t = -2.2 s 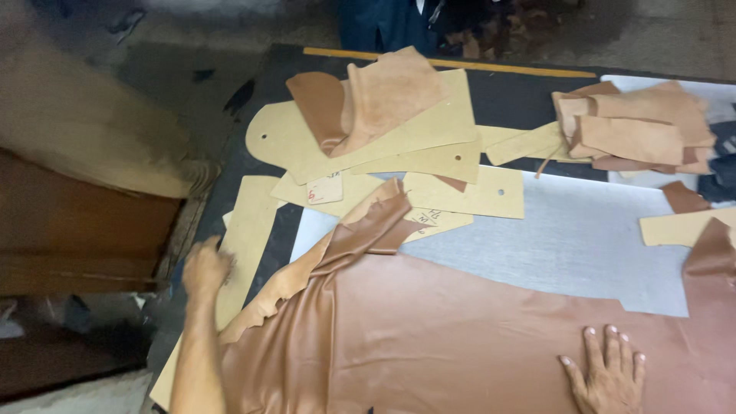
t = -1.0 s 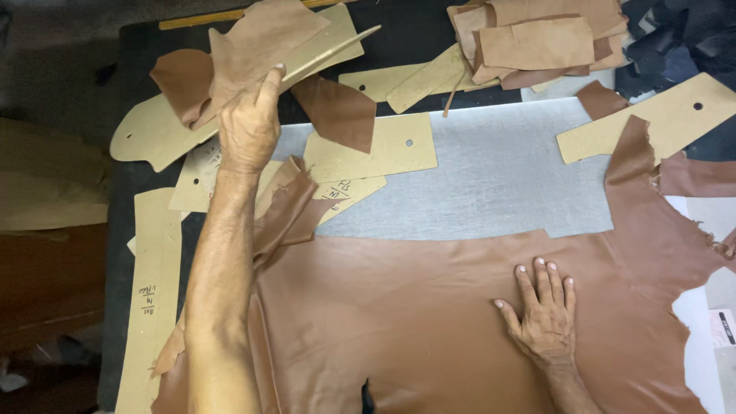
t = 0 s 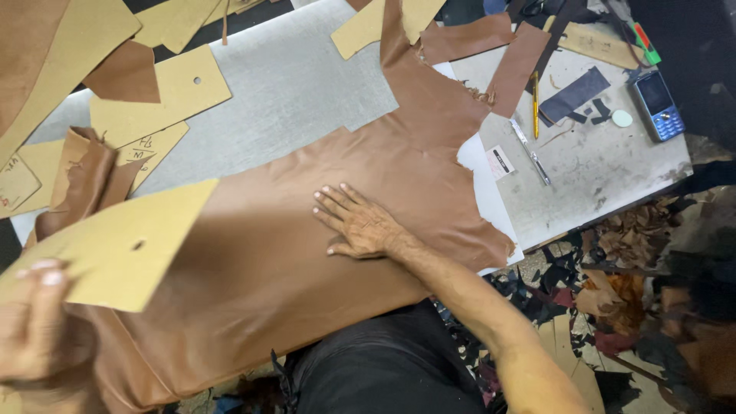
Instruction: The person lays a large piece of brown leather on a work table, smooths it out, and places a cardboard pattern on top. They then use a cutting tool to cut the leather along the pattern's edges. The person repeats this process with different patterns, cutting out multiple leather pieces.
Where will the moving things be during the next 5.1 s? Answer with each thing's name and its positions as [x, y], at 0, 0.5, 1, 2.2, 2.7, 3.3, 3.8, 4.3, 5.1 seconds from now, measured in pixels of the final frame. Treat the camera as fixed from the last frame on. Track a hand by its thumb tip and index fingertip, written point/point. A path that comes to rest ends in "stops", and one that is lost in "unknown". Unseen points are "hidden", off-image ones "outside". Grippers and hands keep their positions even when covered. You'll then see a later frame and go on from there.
curved cardboard pattern marked BX2: [198, 208] [253, 281] [285, 316] [323, 204] [322, 194] [339, 188] [335, 181] [321, 182] [321, 182]
large brown leather hide: [287, 253] [287, 253] [287, 253] [287, 253] [287, 253] [287, 253] [287, 253] [255, 272] [302, 264]
right hand: [331, 252]/[319, 208] [417, 134]/[422, 90] [408, 272]/[400, 254] [468, 182]/[466, 165] [430, 198]/[427, 186] [444, 193]/[441, 185] [440, 187]/[437, 177] [443, 171]/[441, 154] [501, 235]/[506, 226]

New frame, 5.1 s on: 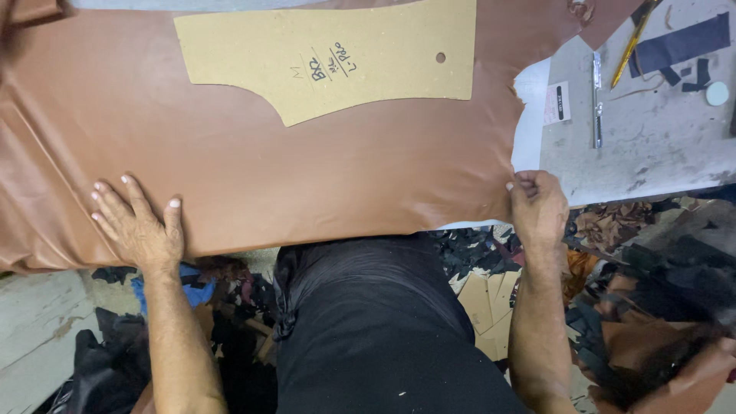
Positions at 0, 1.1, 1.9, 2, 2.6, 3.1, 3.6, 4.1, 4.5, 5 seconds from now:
curved cardboard pattern marked BX2: [333, 58] [362, 160] [349, 71] [344, 71] [341, 81] [345, 70] [350, 64] [343, 67] stops
large brown leather hide: [287, 155] [246, 147] stops
silver cutting knife: [597, 101] [597, 101] [597, 101] [597, 101] [597, 101] [597, 101] [597, 101] [597, 101] [597, 101] [600, 78]
left hand: [182, 196]/[124, 174] [220, 167]/[220, 153] [217, 142]/[207, 118] [225, 146]/[212, 122] [221, 152]/[207, 122] [229, 150]/[215, 121] [216, 140]/[214, 112] [227, 144]/[218, 116] [226, 149]/[219, 122] [211, 138]/[195, 109]
right hand: [514, 186]/[523, 178] [493, 155]/[492, 152] [470, 94]/[484, 63] [467, 89]/[481, 56] [500, 103]/[504, 86] [469, 108]/[472, 97] [481, 112]/[476, 97] [469, 106]/[472, 93] [466, 108]/[469, 91] [575, 96]/[597, 70]

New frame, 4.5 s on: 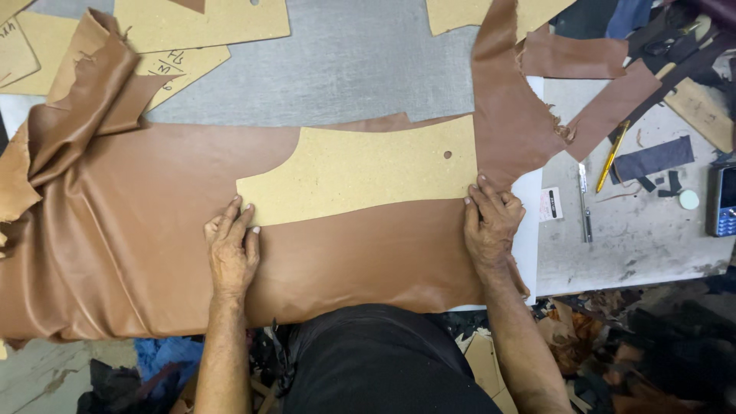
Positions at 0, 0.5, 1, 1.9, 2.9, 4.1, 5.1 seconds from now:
curved cardboard pattern marked BX2: [359, 170] [361, 168] [367, 168] [366, 176] [353, 174] [383, 157] [382, 166]
silver cutting knife: [584, 202] [583, 190] [617, 209] [409, 134] [481, 142] [262, 180] [275, 158]
left hand: [256, 231]/[253, 208] [248, 226]/[237, 203] [366, 193]/[336, 147] [385, 201]/[327, 146] [462, 187]/[462, 130] [373, 238]/[344, 189] [371, 241]/[347, 196]
right hand: [469, 202]/[473, 188] [564, 198]/[581, 180] [605, 218]/[607, 200] [423, 154]/[402, 134] [480, 162]/[482, 149] [287, 200]/[268, 198] [299, 169]/[273, 158]

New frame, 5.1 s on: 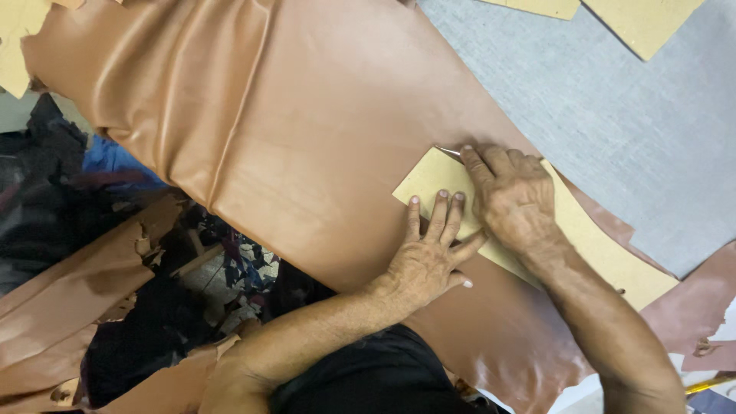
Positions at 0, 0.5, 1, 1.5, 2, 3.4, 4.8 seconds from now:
curved cardboard pattern marked BX2: [535, 230] [527, 235] [536, 233] [543, 230] [524, 228] [601, 126] [601, 126]
large brown leather hide: [351, 167] [351, 167] [351, 167] [351, 167] [351, 167] [351, 167] [357, 192]
silver cutting knife: [483, 158] [568, 181] [628, 217] [408, 210] [492, 261] [700, 356] hidden
left hand: [469, 287]/[484, 231] [467, 282]/[483, 232] [447, 216]/[460, 201] [458, 173]/[498, 192] [441, 159]/[481, 185] [436, 222]/[474, 200] [242, 8]/outside
right hand: [482, 180]/[471, 146] [550, 197]/[533, 172] [629, 238]/[624, 218] [412, 233]/[409, 202] [485, 279]/[483, 246] [656, 319]/[671, 321] [607, 320]/[614, 320]

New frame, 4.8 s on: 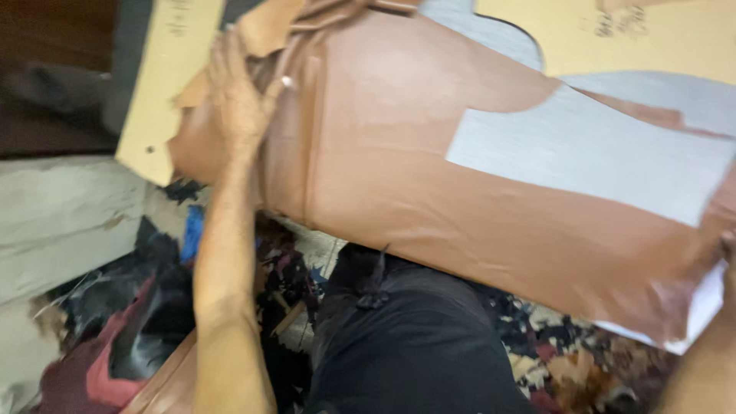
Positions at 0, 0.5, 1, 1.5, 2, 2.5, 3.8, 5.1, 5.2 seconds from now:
curved cardboard pattern marked BX2: [615, 34] [615, 34] [615, 34] [605, 29] [620, 88] [566, 245] [552, 215] [547, 230] [551, 223]
large brown leather hide: [414, 184] [468, 196] [454, 183] [459, 179] stops
silver cutting knife: hidden outside outside [614, 372] [617, 376] [654, 337] [601, 293] [651, 278] [647, 277]
left hand: [289, 74]/[226, 24] [283, 17]/outside [267, 20]/outside [484, 39]/outside [481, 129]/[491, 82] [436, 245]/[455, 207] [476, 230]/[455, 182] [486, 267]/[476, 213] [484, 257]/[478, 206]
right hand: [714, 225]/[722, 222] outside outside [606, 360]/[607, 363] [607, 357]/[610, 356] [648, 324]/[656, 316] [596, 296]/[620, 266] [635, 270]/[655, 254] [633, 270]/[657, 255]

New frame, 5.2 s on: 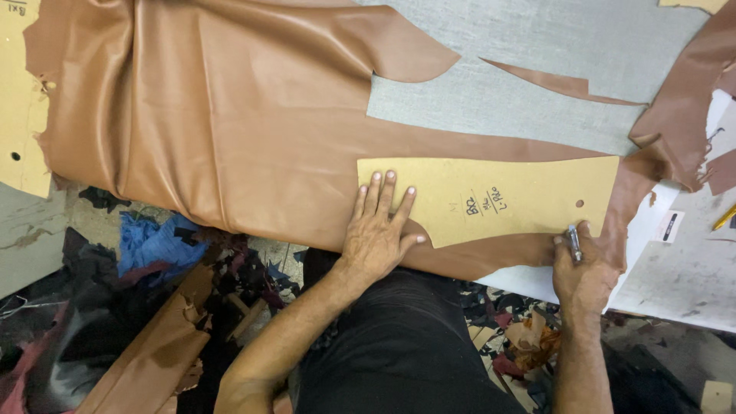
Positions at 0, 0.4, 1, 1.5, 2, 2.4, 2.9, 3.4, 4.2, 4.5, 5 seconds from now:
curved cardboard pattern marked BX2: [485, 199] [486, 189] [473, 179] [436, 191] [426, 198] [351, 181] [415, 210] [446, 211] [451, 178] [460, 181] [479, 182]
silver cutting knife: [574, 244] [592, 243] [569, 313] [507, 273] [511, 286] [556, 278] [536, 286] [550, 273] [563, 239] [570, 241] [593, 237]
left hand: [422, 240]/[411, 189] [395, 250]/[396, 209] [361, 222]/[364, 214] [412, 228]/[376, 182] [397, 234]/[364, 190] [341, 224]/[297, 179] [391, 244]/[356, 202] [357, 235]/[337, 210] [354, 197]/[354, 177] [355, 200]/[355, 179] [361, 201]/[357, 177]
right hand: [562, 238]/[581, 221] [584, 238]/[593, 229] [560, 301]/[564, 294] [514, 276]/[530, 246] [506, 288]/[526, 258] [542, 277]/[571, 253] [540, 282]/[556, 260] [545, 265]/[557, 249] [564, 236]/[578, 221] [570, 235]/[584, 223] [581, 231]/[602, 211]

